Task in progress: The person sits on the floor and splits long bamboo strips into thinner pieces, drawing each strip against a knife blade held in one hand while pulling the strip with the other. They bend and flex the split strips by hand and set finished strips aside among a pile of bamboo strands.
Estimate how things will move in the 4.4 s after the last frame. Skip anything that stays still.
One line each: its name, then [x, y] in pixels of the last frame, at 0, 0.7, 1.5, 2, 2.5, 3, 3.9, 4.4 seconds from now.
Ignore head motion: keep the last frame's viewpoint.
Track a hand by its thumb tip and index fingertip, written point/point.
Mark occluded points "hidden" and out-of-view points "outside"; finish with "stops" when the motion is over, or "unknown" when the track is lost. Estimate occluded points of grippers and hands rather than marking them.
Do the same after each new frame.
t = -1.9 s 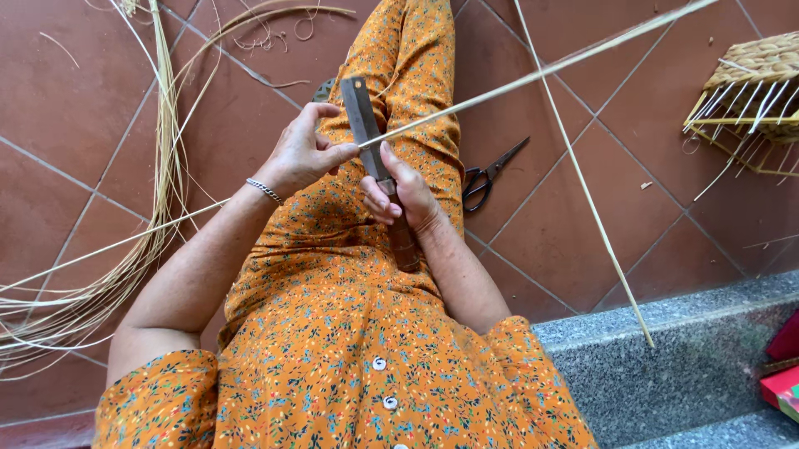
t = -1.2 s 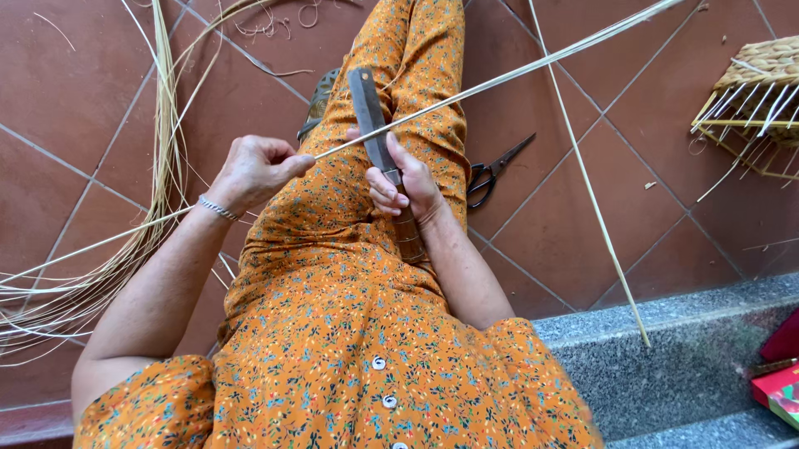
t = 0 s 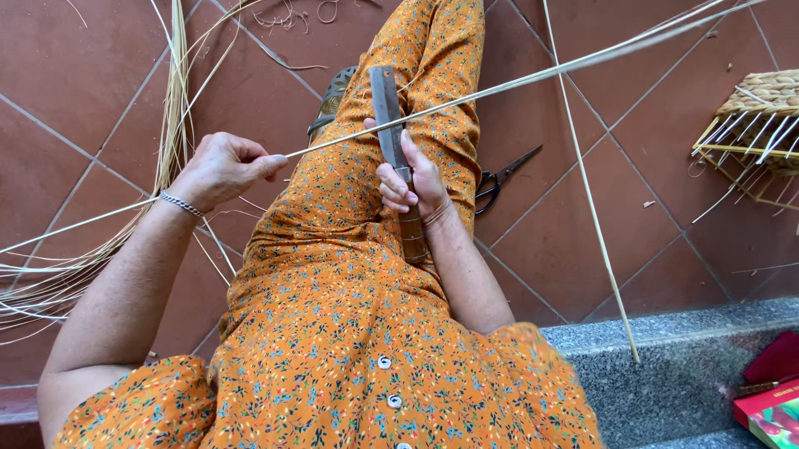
knife with wooden handle: [398, 165] [383, 166] [404, 167] [431, 151] [398, 169] [402, 150] [363, 174] [375, 170]
long bamboo strip: [399, 122] [386, 124] [442, 91] [452, 102] [438, 104] [414, 105] [382, 128] [380, 128]
left hand: [281, 163]/[271, 175] [301, 152]/[295, 160] [431, 81]/[425, 95] [348, 26]/[352, 53] [422, 18]/[433, 38] [328, 132]/[325, 117] [326, 154]/[315, 129] [287, 176]/[280, 187]
right hand: [412, 131]/[369, 120] [392, 135]/[351, 127] [414, 130]/[389, 135] [447, 118]/[409, 107] [409, 129]/[380, 146] [419, 119]/[369, 118] [370, 143]/[335, 151] [384, 137]/[342, 142]

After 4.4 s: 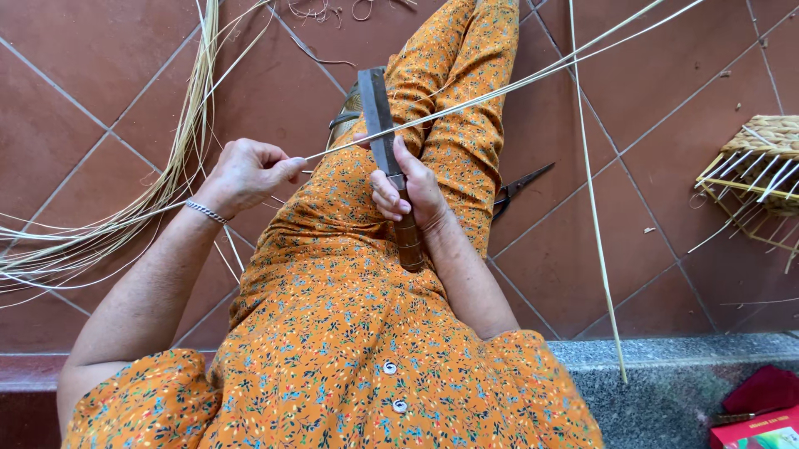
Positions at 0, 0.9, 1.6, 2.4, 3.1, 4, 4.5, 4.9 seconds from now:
knife with wooden handle: [391, 170] [383, 169] [376, 169] [446, 187] [433, 184] [411, 173] [399, 176] [399, 176]
long bamboo strip: [399, 127] [388, 126] [390, 117] [467, 139] [504, 112] [419, 133] [409, 135] [410, 136]
left hand: [299, 166]/[290, 177] [294, 151]/[289, 155] [349, 126]/[342, 98] [476, 92]/[464, 105] [523, 76]/[524, 86] [345, 141]/[339, 137] [345, 150]/[334, 145] [347, 152]/[329, 111]
right hand: [404, 137]/[360, 138] [392, 136]/[352, 128] [385, 138]/[353, 146] [457, 153]/[424, 152] [456, 150]/[422, 163] [426, 143]/[386, 131] [414, 145]/[369, 137] [413, 143]/[366, 140]

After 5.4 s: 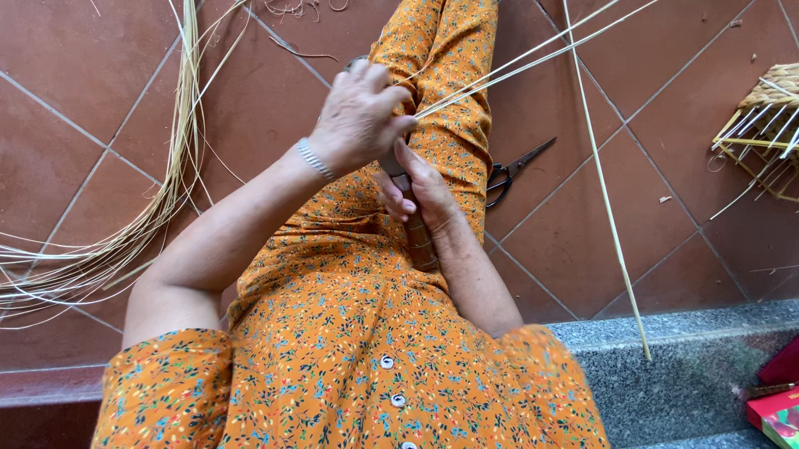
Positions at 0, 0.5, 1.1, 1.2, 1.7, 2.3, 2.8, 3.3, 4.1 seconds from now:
knife with wooden handle: [397, 176] [436, 178] [417, 185] [388, 188] [392, 154] [338, 176] [326, 160] [271, 186] [267, 184]
long bamboo strip: [424, 112] [449, 128] [448, 120] [461, 117] [421, 114] [370, 117] [360, 94] [317, 54] [316, 52]
left hand: [408, 126]/[401, 106] [447, 108]/[437, 115] [465, 90]/[464, 92] [486, 87]/[480, 88] [308, 133]/[308, 120] [285, 185]/[283, 191] [258, 184]/[262, 188] [244, 180]/[244, 183] [273, 114]/[274, 111]
right hand: [406, 137]/[381, 154] [443, 143]/[416, 151] [432, 147]/[404, 181] [396, 148]/[376, 183] [409, 122]/[357, 123] [338, 147]/[298, 163] [323, 124]/[285, 147] [259, 159]/[243, 181] [250, 155]/[269, 190]

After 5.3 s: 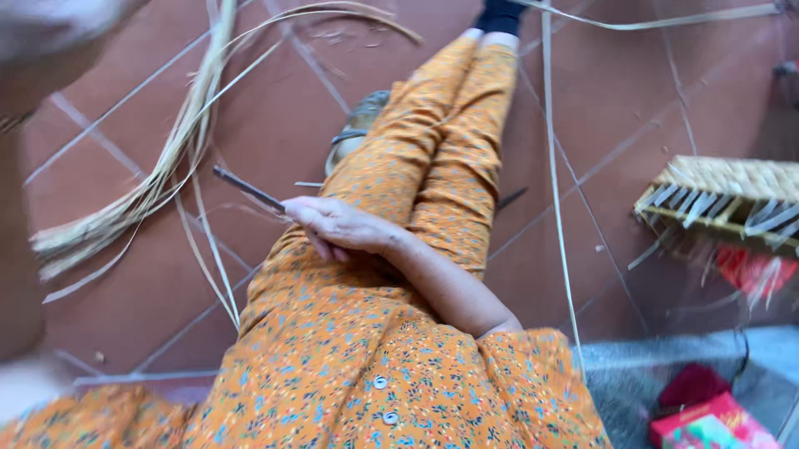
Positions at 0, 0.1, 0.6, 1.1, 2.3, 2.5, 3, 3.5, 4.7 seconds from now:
knife with wooden handle: [293, 215] [318, 223] [404, 178] [464, 195] [419, 222] [441, 224] [468, 224] [474, 225] [439, 227]
long bamboo strip: [319, 15] [314, 10] [273, 77] [329, 34] [424, 175] [423, 183] [430, 188] [426, 184] [411, 186]
thin bamboo sliver: hidden hidden [211, 32] [227, 78] stops
right hand: [294, 209]/[278, 208] [315, 211]/[295, 211] [401, 180]/[396, 176] [468, 165]/[465, 172] [421, 193]/[415, 178] [445, 198]/[443, 183] [475, 200]/[474, 185] [481, 199]/[483, 185] [446, 204]/[447, 189]

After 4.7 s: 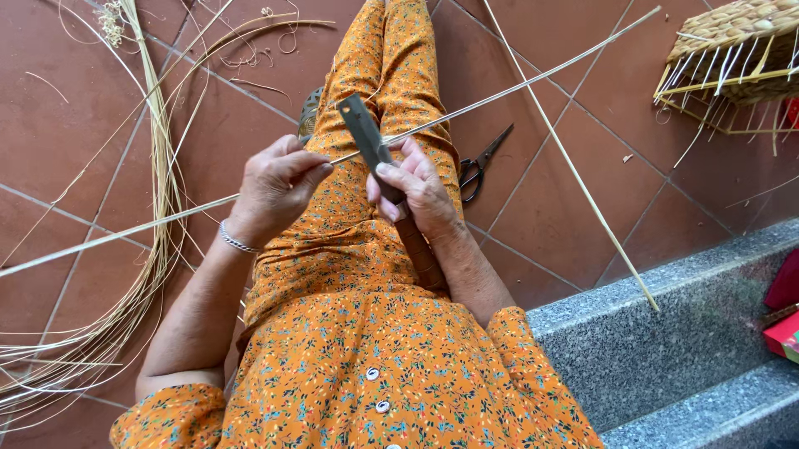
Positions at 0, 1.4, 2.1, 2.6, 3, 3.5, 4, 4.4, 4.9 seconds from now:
knife with wooden handle: [391, 190] [484, 159] [416, 182] [429, 186] [460, 185] [495, 172] [536, 167] [581, 155] [482, 176]
long bamboo strip: [343, 160] [324, 145] [372, 134] [396, 161] [350, 180] [293, 192] [253, 189] [204, 131] [341, 90]
left hand: [329, 168]/[323, 160] [142, 212]/[132, 192] [225, 195]/[209, 137] [382, 174]/[384, 161] [322, 197]/[329, 183] [247, 208]/[259, 192] [182, 206]/[192, 192] [172, 144]/[174, 139] [358, 92]/[355, 85]
right hand: [385, 164]/[386, 149] [491, 132]/[495, 114] [414, 158]/[414, 135] [431, 163]/[432, 147] [462, 161]/[463, 142] [498, 153]/[502, 132] [552, 142]/[560, 124] [604, 126]/[608, 109] [493, 150]/[481, 113]

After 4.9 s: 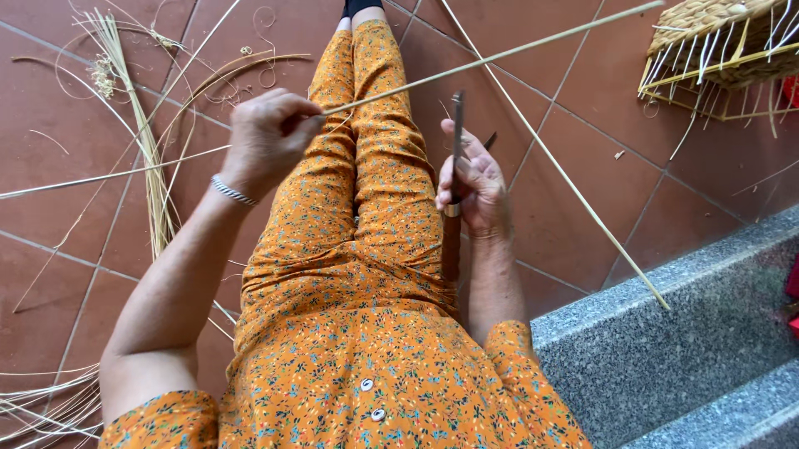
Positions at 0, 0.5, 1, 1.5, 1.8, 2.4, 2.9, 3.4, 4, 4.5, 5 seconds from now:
knife with wooden handle: [454, 187] [500, 173] [566, 131] [472, 176] [389, 203] [412, 172] [314, 236] [318, 225] [337, 201] [351, 182] [317, 199]
long bamboo strip: [306, 118] [403, 138] [294, 159] [293, 171] [337, 173] [287, 203] [313, 177] [305, 184] [302, 189] [306, 174] [293, 173]
left hand: [323, 119]/[319, 112] [373, 144]/[383, 133] [141, 206]/[143, 205] [284, 179]/[285, 160] [329, 178]/[324, 149] [249, 251]/[258, 249] [279, 234]/[283, 222] [270, 247]/[271, 238] [254, 269]/[254, 258] [207, 303]/[209, 289] [228, 241]/[226, 229]
right hand: [460, 161]/[448, 126] [512, 148]/[519, 114] [588, 91]/[593, 74] [472, 144]/[477, 112] [384, 178]/[373, 152] [407, 148]/[396, 118] [301, 224]/[289, 207] [304, 215]/[297, 203] [323, 182]/[320, 173] [337, 156]/[337, 147] [306, 180]/[307, 170]

